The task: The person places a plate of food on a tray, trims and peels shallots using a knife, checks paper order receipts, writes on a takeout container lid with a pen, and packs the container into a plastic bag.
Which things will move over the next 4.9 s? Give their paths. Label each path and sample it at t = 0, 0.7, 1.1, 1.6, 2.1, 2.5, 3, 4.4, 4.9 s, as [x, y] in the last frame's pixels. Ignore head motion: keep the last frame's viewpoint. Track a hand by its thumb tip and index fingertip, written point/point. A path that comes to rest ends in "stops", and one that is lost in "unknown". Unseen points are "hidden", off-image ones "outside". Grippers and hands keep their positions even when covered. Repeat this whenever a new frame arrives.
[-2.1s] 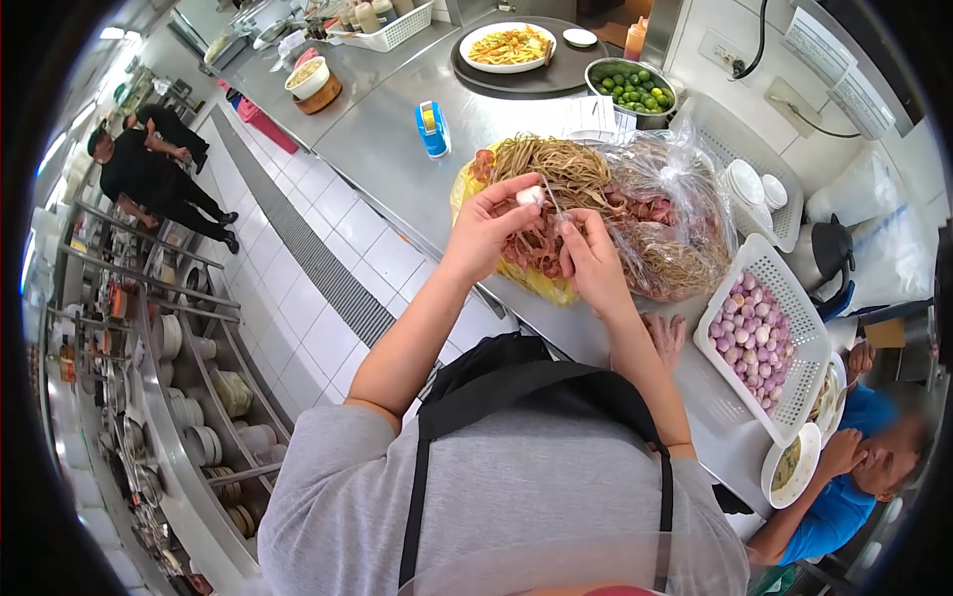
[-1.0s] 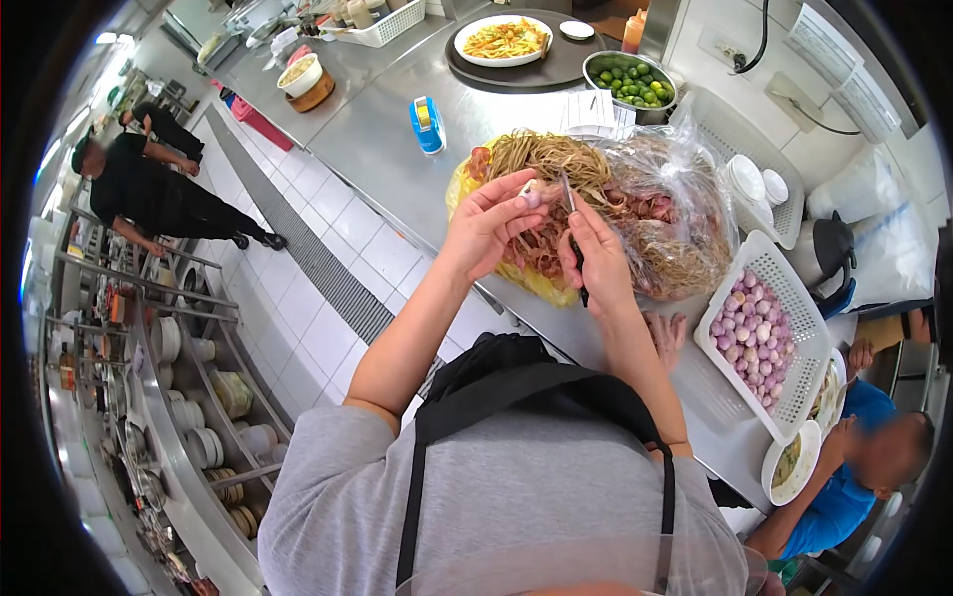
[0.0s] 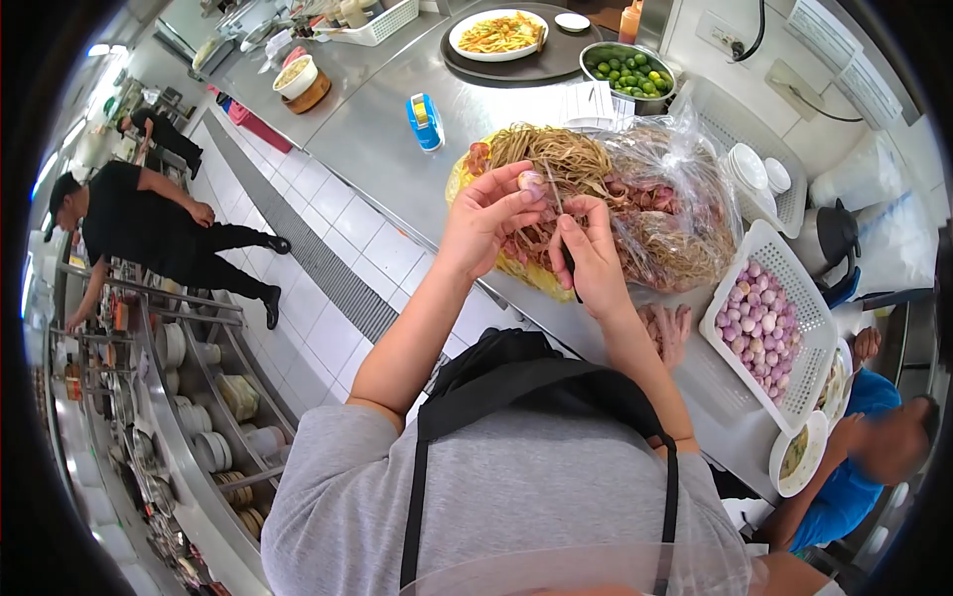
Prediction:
small peeled shallot: [532, 183] [687, 236] hidden hidden hidden hidden hidden hidden hidden
black-handled paring knife: [564, 235] hidden hidden [684, 242] [748, 344] stops
pale pink cloth: [667, 329] [667, 329] [667, 329] [667, 329] [666, 329] [603, 305] [527, 362] [647, 327] [580, 320]
left hand: [525, 193]/[528, 164] [691, 248]/[710, 207] [771, 253]/[797, 206] [587, 197]/[600, 178] [652, 320]/[675, 307] [549, 308]/[575, 282] [533, 328]/[560, 330] [646, 344]/[656, 332] [301, 152]/[300, 152]
right hand: [568, 216]/[555, 190] [549, 227]/[565, 205] [571, 238]/[586, 223] [684, 272]/[703, 233] [700, 339]/[715, 310] [583, 319]/[591, 291] [526, 378]/[547, 358] [609, 431]/[610, 414] [463, 321]/[457, 303]

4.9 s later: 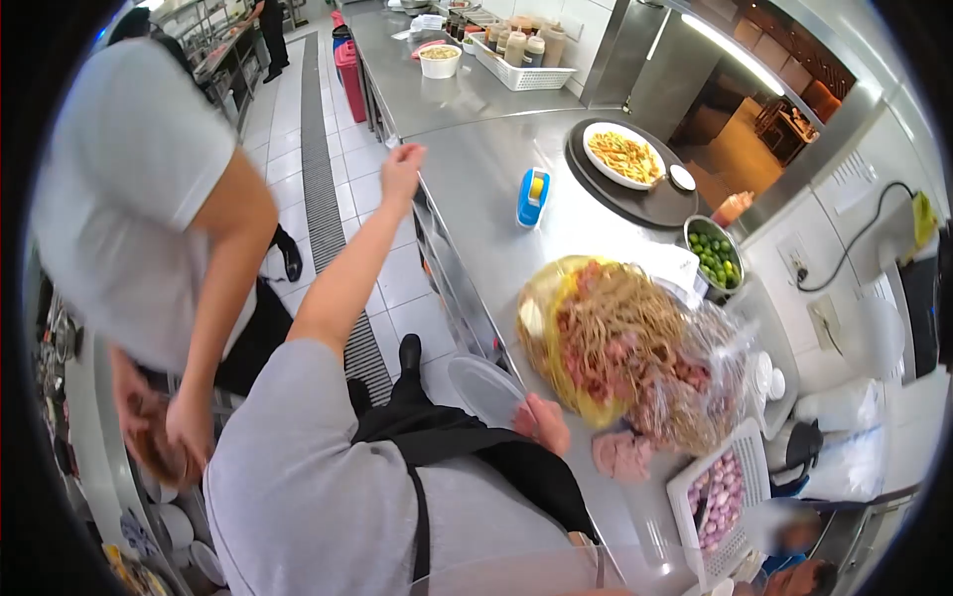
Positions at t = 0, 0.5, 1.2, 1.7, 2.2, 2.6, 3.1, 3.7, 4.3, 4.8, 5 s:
pale pink cloth: [622, 454] hidden hidden hidden hidden hidden hidden [632, 442] [510, 257] [434, 119] [460, 122]
white takeout tub of food: [438, 61] [438, 61] [463, 102] [469, 134] [475, 137] [477, 138] [500, 123] stops
clear round plastic lid: [488, 392] [449, 181] [470, 110] [465, 130] [473, 129] [475, 130] [501, 114] [501, 114] [501, 114] [498, 117] [495, 119]
left hand: [424, 150]/[420, 147] [421, 59]/[414, 65] [440, 82]/[449, 88] [464, 103]/[475, 112] [474, 107]/[480, 112] [486, 120]/[495, 113] [493, 85]/[500, 63] [540, 213]/[564, 201] [512, 249]/[532, 264] [433, 120]/[441, 108] [458, 129]/[466, 113]
right hand: [512, 410]/[526, 395] [475, 195]/[480, 183] [500, 101]/[505, 102] [489, 125]/[507, 127] [491, 124]/[513, 122] [487, 122]/[507, 119] [480, 180]/[489, 179] [620, 443]/[643, 445] [496, 261]/[509, 260] [519, 118]/[525, 129] [514, 136]/[512, 141]

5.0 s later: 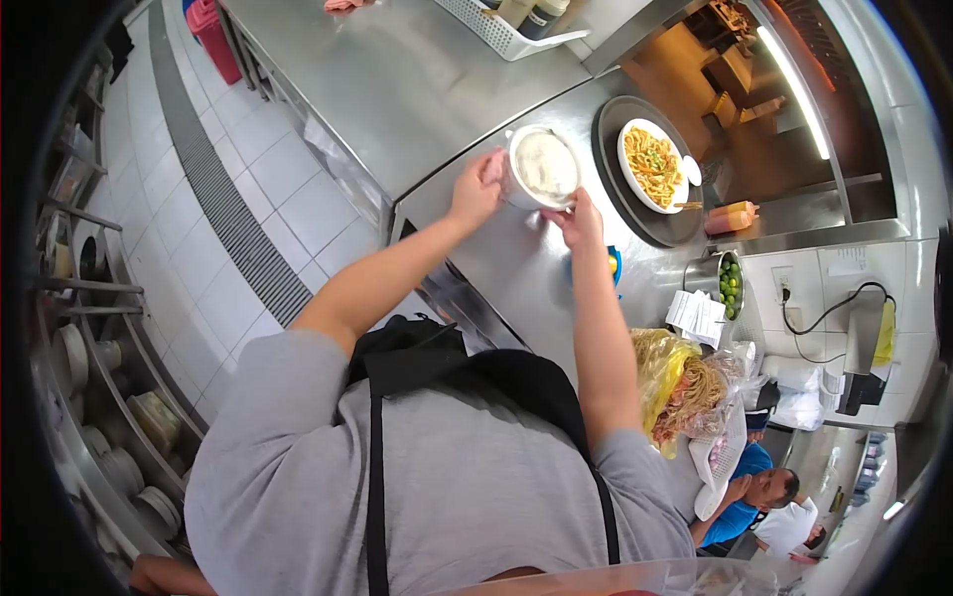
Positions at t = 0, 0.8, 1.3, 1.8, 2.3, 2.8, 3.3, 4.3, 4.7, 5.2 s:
pale pink cloth: [494, 171] [474, 113] [465, 149] stops
white takeout tub of food: [541, 167] [573, 168] [575, 162] [575, 162] [575, 162] [575, 162] [575, 162] [567, 159] [568, 182] [568, 182]
clear round plastic lid: [545, 164] [581, 164] [581, 158] [581, 158] [581, 158] [581, 158] [581, 158] [568, 156] [573, 177] [573, 177]
blue tape dispenser: [612, 265] [612, 265] [601, 272] [636, 283] [643, 276] stops
left hand: [495, 185]/[502, 154] [476, 141]/[489, 114] [570, 291]/[582, 242] [618, 303]/[624, 283] [626, 293]/[630, 277] [634, 293]/[626, 287] [657, 242]/[653, 240] [536, 125]/[538, 122] [536, 112]/[533, 112] [590, 150]/[587, 142]
right hand: [573, 191]/[562, 187] [572, 194]/[568, 187] [640, 291]/[641, 283] [640, 294]/[635, 292] [561, 391]/[556, 390] [537, 398]/[531, 398] [578, 391]/[570, 388] [584, 202]/[576, 217] [672, 329]/[677, 320] [747, 438]/[750, 433]

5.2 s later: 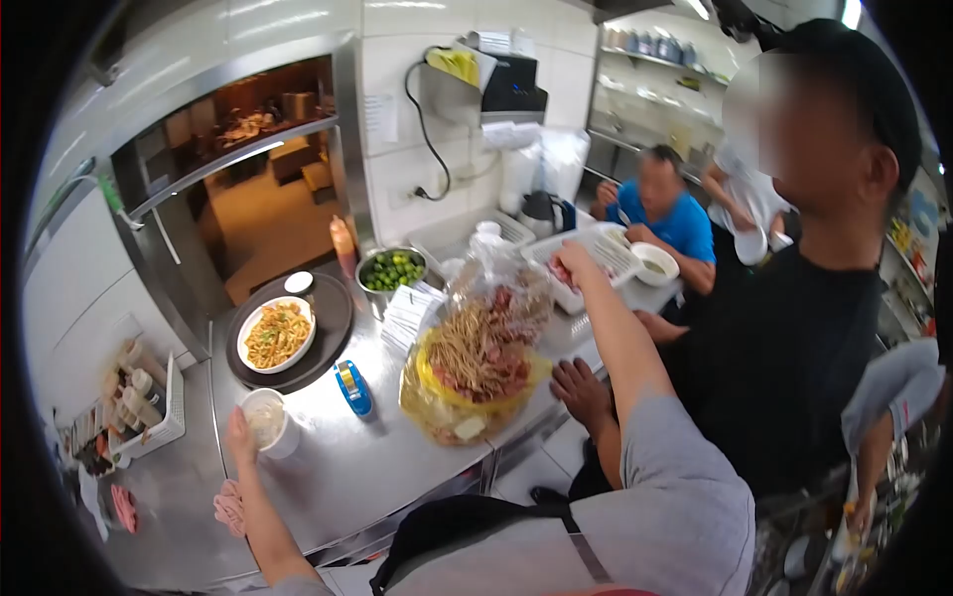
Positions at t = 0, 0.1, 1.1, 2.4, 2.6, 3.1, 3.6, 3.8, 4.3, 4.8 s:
paper order receipt: hidden hidden hidden [113, 477] [52, 351] hidden [45, 251] hidden hidden hidden
left hand: [239, 412]/[238, 406] [251, 415]/[248, 409] [294, 491]/[283, 484] unknown
right hand: [555, 252]/[552, 245] [552, 247]/[549, 240] [504, 42]/[514, 26] [104, 449]/[106, 446] [56, 343]/[59, 337] unknown

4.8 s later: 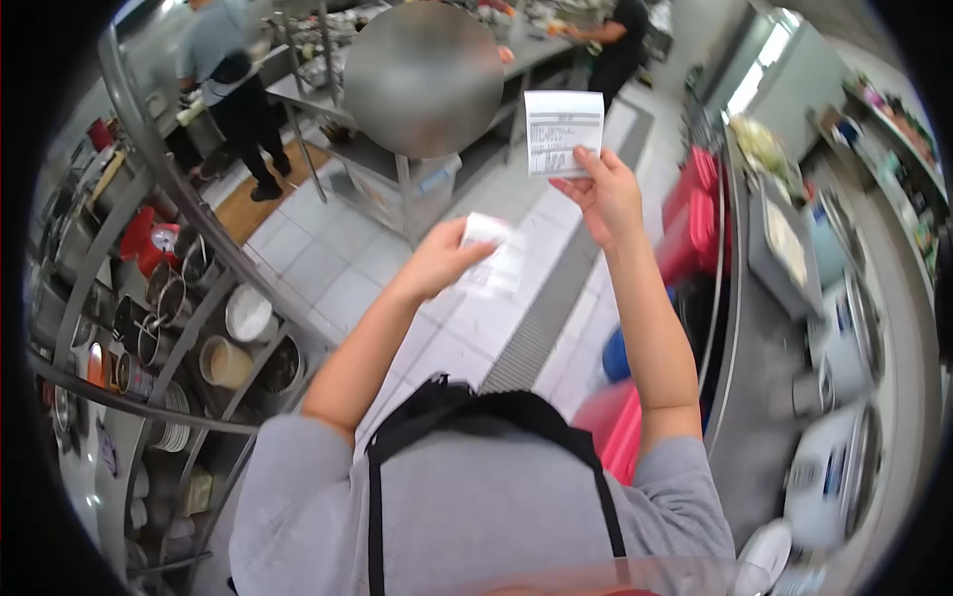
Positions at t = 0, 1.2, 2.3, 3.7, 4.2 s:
paper order receipt: [564, 133] outside outside outside hidden
paper order receipt: [491, 255] [358, 102] [371, 117] [378, 119] [329, 120]
left hand: [492, 249]/[501, 225] [345, 97]/[340, 100] [361, 116]/[354, 118] [370, 117]/[362, 122] [319, 118]/[308, 121]
right hand: [585, 150]/[573, 144] outside outside outside outside

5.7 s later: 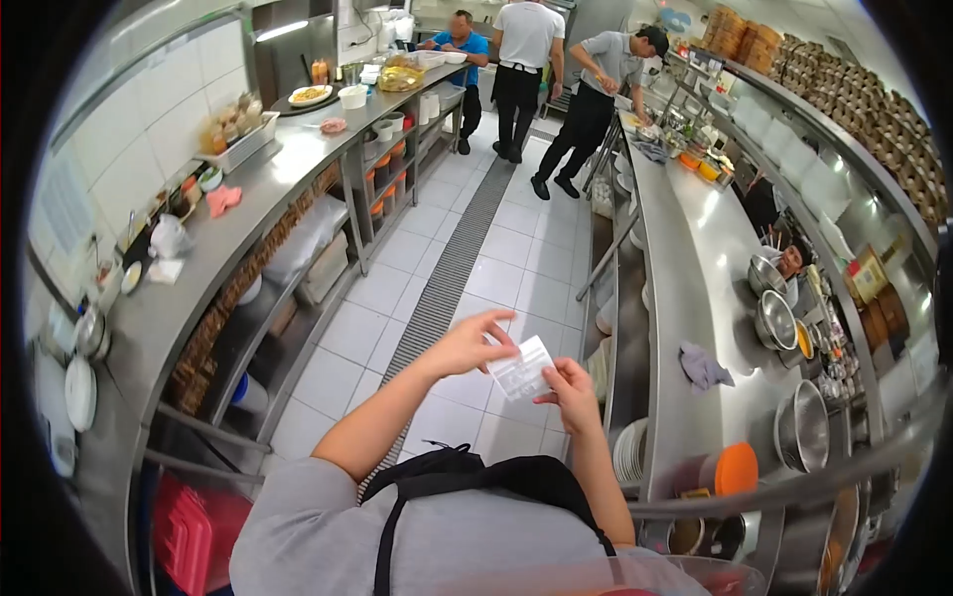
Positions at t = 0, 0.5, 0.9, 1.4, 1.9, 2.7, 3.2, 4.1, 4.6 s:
paper order receipt: [523, 370] [596, 177] [632, 106] [712, 76] [722, 76] [710, 67] [714, 65] hidden hidden
left hand: [512, 352]/[515, 319] [533, 179]/[531, 183] [510, 129]/[512, 137] [591, 95]/[591, 98] [716, 73]/[718, 77] [714, 68]/[716, 69] [708, 65]/[710, 69] [534, 92]/[532, 93] [424, 87]/[418, 89]
right hand: [547, 369]/[543, 367] [611, 182]/[609, 182] [644, 105]/[643, 103] [716, 81]/[717, 82] [722, 81]/[726, 83] [710, 71]/[713, 73] [715, 67]/[718, 71] [572, 89]/[571, 89] [446, 69]/[443, 73]

